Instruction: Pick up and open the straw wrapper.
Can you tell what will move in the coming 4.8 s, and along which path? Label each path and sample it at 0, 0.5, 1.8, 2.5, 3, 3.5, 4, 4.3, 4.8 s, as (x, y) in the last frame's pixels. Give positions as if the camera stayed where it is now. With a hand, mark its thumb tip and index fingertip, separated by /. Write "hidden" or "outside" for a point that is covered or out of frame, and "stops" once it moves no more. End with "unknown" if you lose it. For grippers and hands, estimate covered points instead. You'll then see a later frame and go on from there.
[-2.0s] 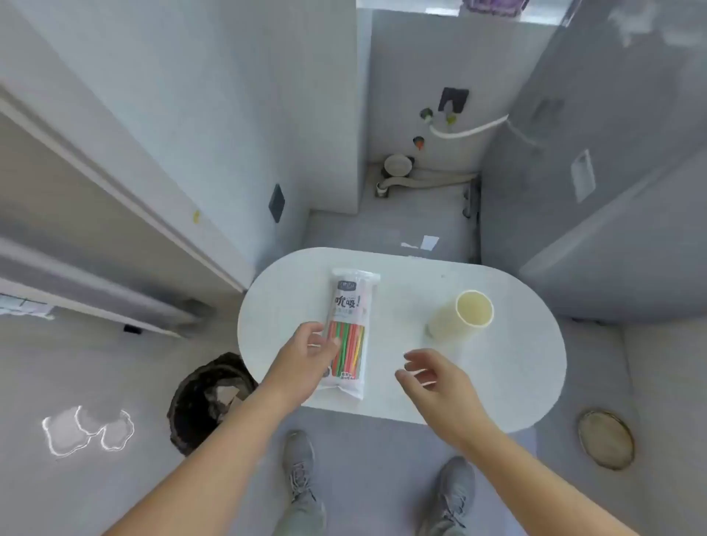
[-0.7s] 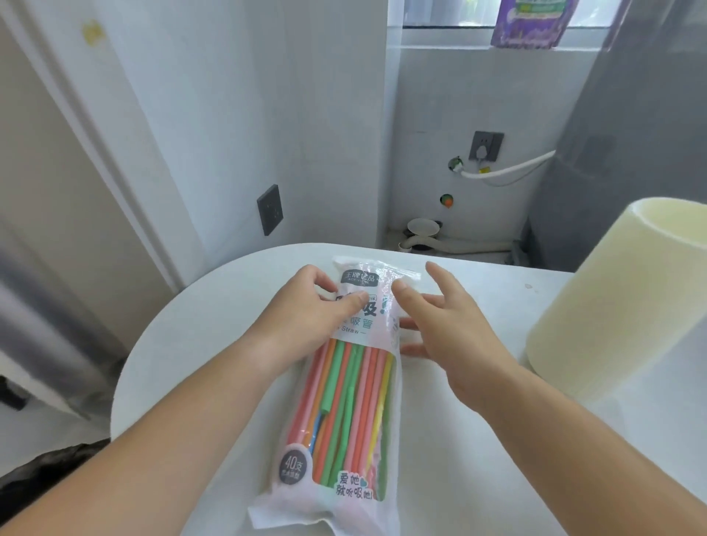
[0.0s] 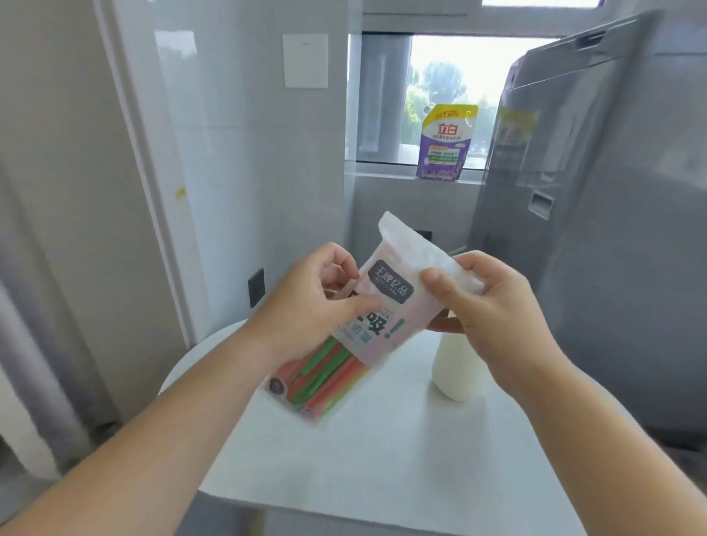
plastic bag of colorful straws: (359, 332) (374, 347) (366, 381) (369, 374) (367, 374) (371, 380) (384, 379) (377, 359) (335, 353)
left hand: (383, 302)/(355, 286) (391, 360)/(369, 361) (377, 394)/(379, 392) (379, 385)/(382, 387) (375, 383)/(381, 387) (370, 382)/(374, 387) (359, 383)/(354, 390) (350, 359)/(364, 394) (348, 320)/(381, 324)
right hand: (427, 270)/(433, 281) (395, 375)/(403, 392) (379, 396)/(377, 415) (378, 390)/(380, 414) (378, 389)/(376, 409) (389, 379)/(398, 395) (425, 363)/(430, 372) (450, 352)/(455, 361) (421, 400)/(403, 361)

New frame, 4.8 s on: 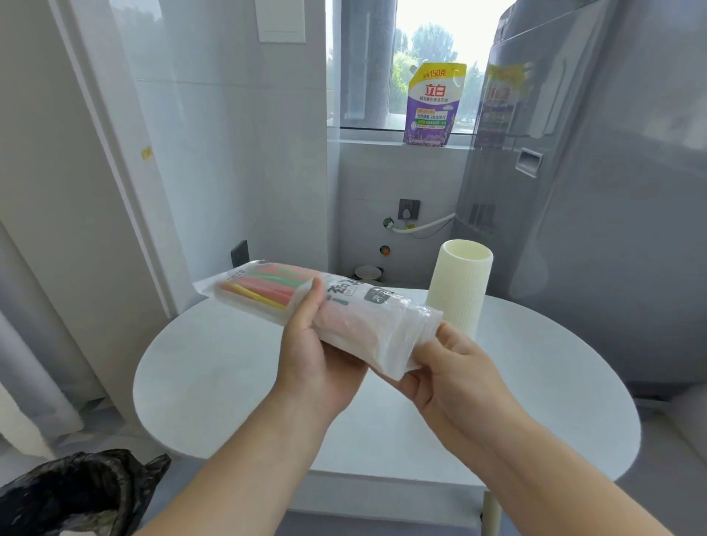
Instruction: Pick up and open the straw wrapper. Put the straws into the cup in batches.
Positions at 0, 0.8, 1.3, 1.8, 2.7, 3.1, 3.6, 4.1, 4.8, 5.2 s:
plastic bag of colorful straws: (315, 309) (287, 270) (258, 299) (259, 308) (277, 309) (262, 307) (283, 304) (315, 312) (316, 314) (300, 308)
bunch of green, red and pink straws: hidden hidden (400, 326) (406, 317) (434, 315) (490, 258) (598, 203) (621, 186) (503, 240) (486, 238)
left hand: (327, 277)/(361, 282) (341, 273)/(334, 263) (311, 280)/(308, 279) (307, 282)/(302, 281) (323, 286)/(323, 282) (300, 274)/(301, 275) (319, 277)/(320, 279) (353, 292)/(354, 290) (355, 296)/(356, 293) (339, 284)/(340, 281)
right hand: (401, 352)/(383, 315) (419, 329)/(400, 342) (409, 310)/(403, 335) (430, 310)/(426, 322) (435, 301)/(433, 308) (508, 231)/(493, 250) (614, 176)/(599, 200) (623, 151)/(610, 180) (493, 214)/(500, 219) (478, 239)/(478, 276)

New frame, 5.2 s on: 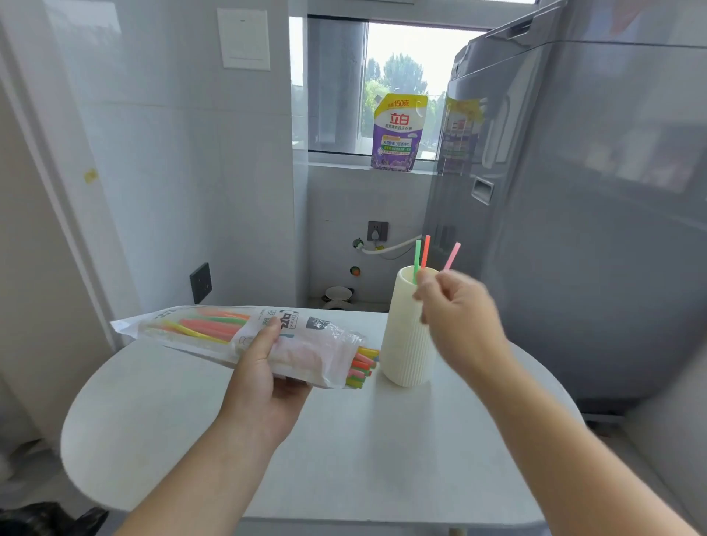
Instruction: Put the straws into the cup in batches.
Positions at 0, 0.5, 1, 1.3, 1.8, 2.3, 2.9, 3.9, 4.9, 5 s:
plastic bag of colorful straws: (245, 341) (219, 340) (207, 341) (202, 343) (204, 346) (201, 351) (226, 349) (236, 348) (253, 346) (254, 346)
bunch of orange, pink, yellow and blue straws: hidden (352, 352) (355, 341) (354, 341) (356, 343) (407, 303) (493, 254) (530, 251) (443, 266) (436, 273)
left hand: (287, 315)/(290, 311) (267, 312)/(274, 308) (259, 311)/(257, 307) (256, 314)/(254, 310) (256, 318)/(250, 314) (251, 318)/(248, 317) (270, 319)/(267, 317) (281, 320)/(276, 315) (298, 325)/(296, 320) (299, 325)/(296, 320)
right hand: (424, 269)/(426, 305) (358, 337)/(355, 362) (390, 325)/(384, 348) (387, 329)/(379, 348) (383, 325)/(387, 347) (459, 266)/(451, 285) (569, 212)/(552, 232) (613, 204)/(599, 228) (464, 198)/(475, 229) (448, 208)/(460, 237)

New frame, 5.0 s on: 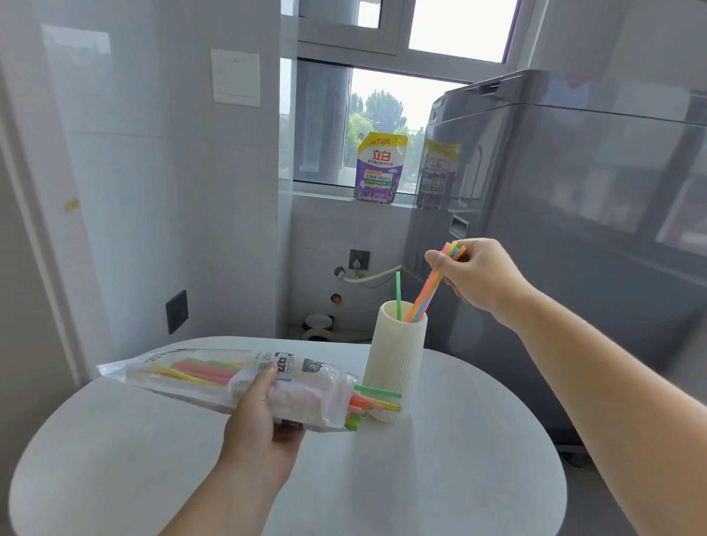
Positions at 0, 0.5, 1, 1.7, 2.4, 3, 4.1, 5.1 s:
plastic bag of colorful straws: (235, 382) (238, 385) (233, 381) (210, 378) (216, 383) (220, 386) (218, 385) (212, 390)
bunch of green, orange, yellow and pink straws: hidden hidden hidden (354, 377) (361, 374) (364, 372) (385, 377) (489, 279)
left hand: (282, 361)/(279, 354) (285, 361)/(283, 357) (280, 360)/(278, 355) (262, 350)/(258, 346) (268, 359)/(260, 352) (271, 362)/(261, 356) (270, 362)/(261, 354) (261, 362)/(255, 357)
right hand: (428, 249)/(439, 276) (401, 272)/(411, 285) (444, 278)/(441, 308) (379, 363)/(370, 384) (406, 350)/(418, 373) (394, 355)/(385, 364) (395, 359)/(388, 369) (487, 254)/(481, 271)

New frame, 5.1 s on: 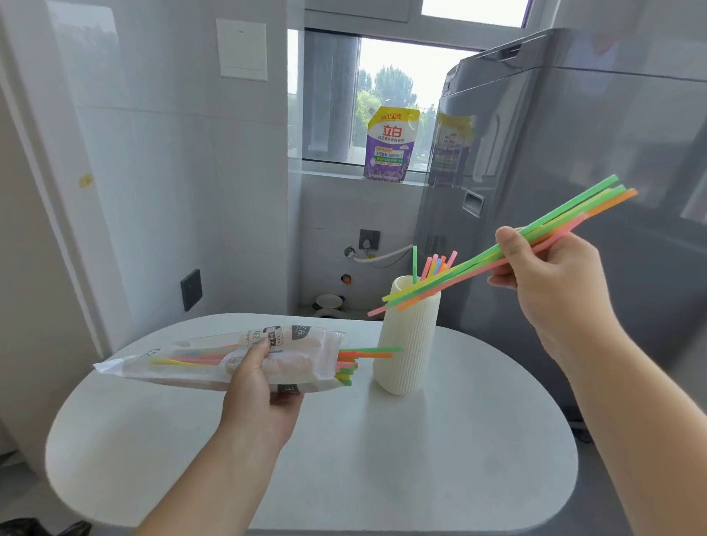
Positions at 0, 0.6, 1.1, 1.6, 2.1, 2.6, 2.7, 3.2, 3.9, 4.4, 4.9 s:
plastic bag of colorful straws: (230, 360) (239, 357) (237, 359) (236, 358) (237, 356) (239, 358) (240, 358) (241, 357) (238, 347) (228, 349) (229, 349)
bunch of green, orange, yellow and pink straws: (508, 248) (508, 227) (480, 230) (488, 229) (433, 275) (429, 283) (429, 283) (424, 285) stops
left hand: (276, 334)/(270, 330) (286, 333)/(278, 329) (287, 336)/(278, 333) (285, 335)/(278, 331) (286, 336)/(279, 332) (287, 336)/(281, 330) (287, 336)/(280, 330) (290, 336)/(283, 330) (288, 329)/(283, 325) (279, 329)/(271, 321) (281, 329)/(271, 321)
right hand: (507, 223)/(500, 241) (507, 202)/(505, 224) (472, 208)/(479, 235) (486, 203)/(494, 232) (421, 236)/(443, 248) (443, 237)/(462, 232) (450, 237)/(461, 234) (423, 257)/(439, 242) (368, 363)/(363, 376) (401, 345)/(401, 358) (399, 356)/(399, 367)

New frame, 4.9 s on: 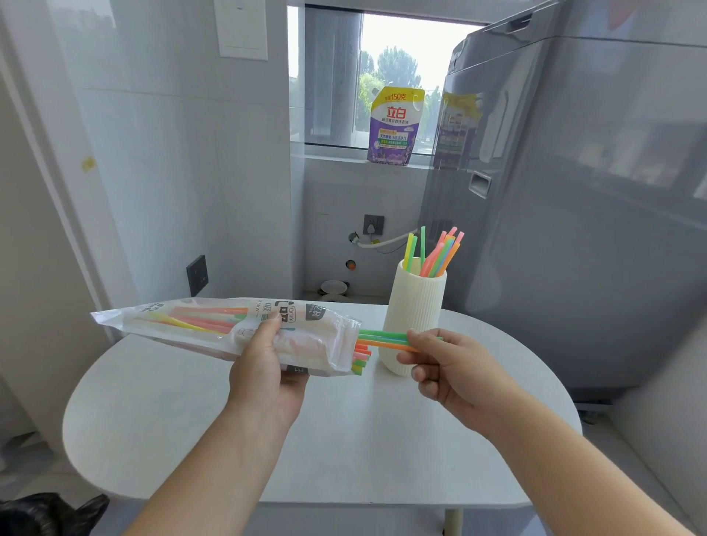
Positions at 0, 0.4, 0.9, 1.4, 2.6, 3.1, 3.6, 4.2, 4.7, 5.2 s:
plastic bag of colorful straws: (236, 330) (238, 331) (243, 334) (234, 339) (255, 337) (256, 337) (258, 334) (250, 322) (251, 304) (234, 321)
bunch of green, blue and orange straws: (377, 339) (379, 340) (387, 334) (444, 288) (432, 256) (433, 261) (425, 263) stops
left hand: (287, 310)/(277, 303) (288, 311)/(277, 305) (293, 313)/(282, 308) (282, 311)/(278, 310) (301, 318)/(294, 311) (304, 318)/(296, 311) (303, 316)/(295, 311) (299, 304)/(296, 301) (305, 300)/(297, 291) (290, 305)/(280, 301)
right hand: (405, 336)/(405, 347) (415, 328)/(417, 350) (397, 323)/(396, 331) (466, 268)/(454, 282) (431, 218)/(455, 225) (449, 222)/(469, 200) (434, 239)/(438, 222) (393, 331)/(379, 355) (384, 351)/(384, 371) (409, 335)/(400, 353)

